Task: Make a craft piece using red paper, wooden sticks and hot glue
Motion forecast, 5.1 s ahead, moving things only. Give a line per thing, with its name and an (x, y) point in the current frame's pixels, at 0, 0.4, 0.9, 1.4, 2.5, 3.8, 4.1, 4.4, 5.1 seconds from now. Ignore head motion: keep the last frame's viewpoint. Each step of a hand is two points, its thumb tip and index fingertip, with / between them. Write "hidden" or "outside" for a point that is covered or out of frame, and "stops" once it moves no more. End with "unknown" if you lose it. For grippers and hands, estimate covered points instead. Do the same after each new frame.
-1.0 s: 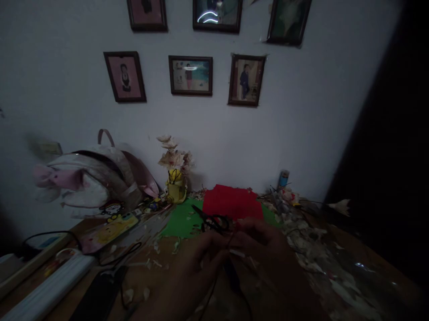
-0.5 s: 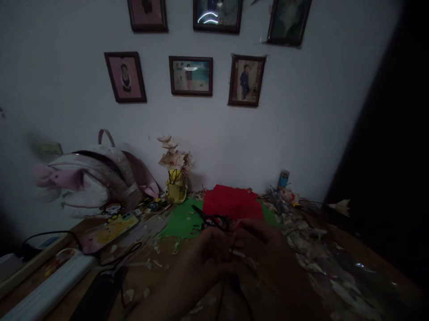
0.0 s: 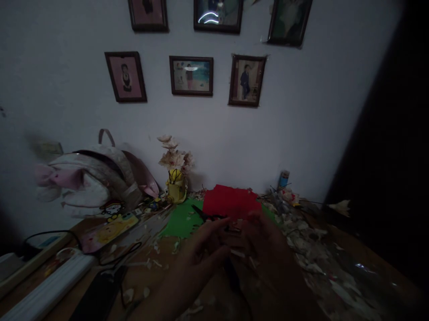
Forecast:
thin wooden stick: (232, 234) (233, 234) (233, 235) hidden hidden (217, 258) (207, 262) (197, 265) hidden
small red paper strip: (238, 223) (236, 224) (245, 224) (236, 227) (236, 227) hidden hidden (222, 242) hidden
left hand: (229, 247)/(227, 221) (232, 255)/(235, 223) (238, 268)/(248, 241) (235, 262)/(240, 226) (230, 249)/(240, 230) (225, 281)/(220, 250) (227, 264)/(219, 242) (217, 231)/(218, 235) (228, 245)/(230, 239)
right hand: (239, 220)/(243, 226) (233, 227)/(233, 227) (246, 224)/(244, 229) (239, 231)/(235, 231) (240, 231)/(235, 233) (220, 292)/(223, 310) (242, 277)/(241, 277) (234, 254)/(224, 257) (219, 252)/(210, 245)

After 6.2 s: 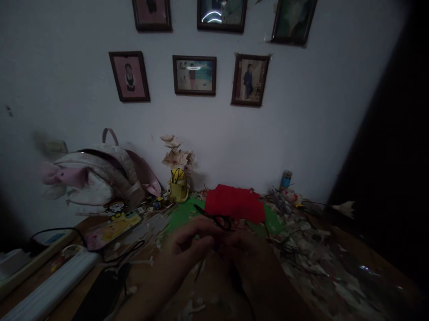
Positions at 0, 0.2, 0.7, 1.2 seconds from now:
left hand: (216, 238)/(221, 236) (219, 242)/(215, 246) (219, 227)/(216, 242) (221, 226)/(214, 249)
right hand: (223, 248)/(224, 261) (225, 252)/(222, 258) (226, 247)/(221, 249) (225, 242)/(221, 247)

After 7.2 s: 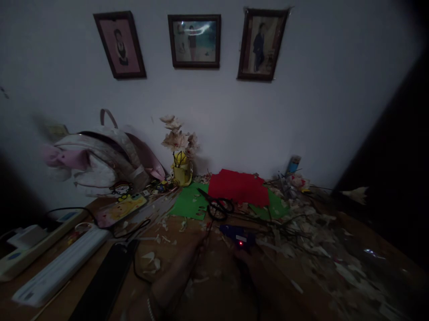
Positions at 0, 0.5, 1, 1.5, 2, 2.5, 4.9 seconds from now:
blue hot glue gun: (239, 238) (243, 234) (244, 231) (246, 232) (247, 231) (254, 233) (253, 222)
thin wooden stick: hidden hidden (205, 243) (207, 241) (208, 238) (207, 238) (210, 235)
right hand: (235, 248)/(232, 237) (242, 235)/(244, 233) (241, 234)/(244, 230) (245, 235)/(244, 230) (252, 236)/(253, 242) (235, 251)/(233, 258) (251, 234)/(248, 241)

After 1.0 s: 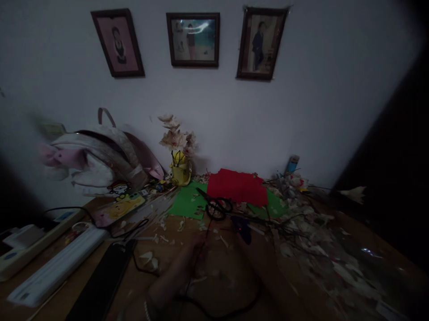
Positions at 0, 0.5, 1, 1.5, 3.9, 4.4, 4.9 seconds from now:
blue hot glue gun: (242, 230) (244, 231) (245, 231) (252, 232) (250, 222) (228, 239) (233, 238)
thin wooden stick: (203, 243) (205, 240) (206, 237) (205, 238) (207, 235) (205, 239) (206, 239)
left hand: (208, 238)/(207, 244) (213, 244)/(208, 242) (213, 245)/(208, 245) (215, 252)/(211, 248) (213, 241)/(211, 240) (213, 240)/(215, 243) (213, 241)/(216, 239)
right hand: (239, 233)/(242, 230) (243, 235)/(243, 230) (250, 235)/(251, 242) (233, 250)/(231, 257) (249, 233)/(246, 240) (229, 251)/(228, 247) unknown

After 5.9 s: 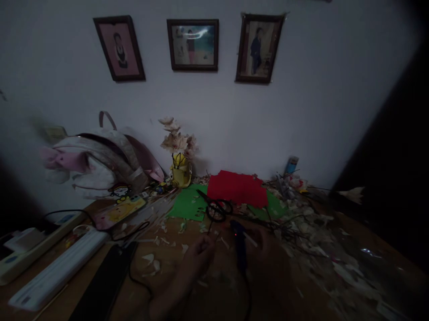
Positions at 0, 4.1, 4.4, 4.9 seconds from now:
left hand: (217, 243)/(211, 249) (228, 265)/(218, 269) stops

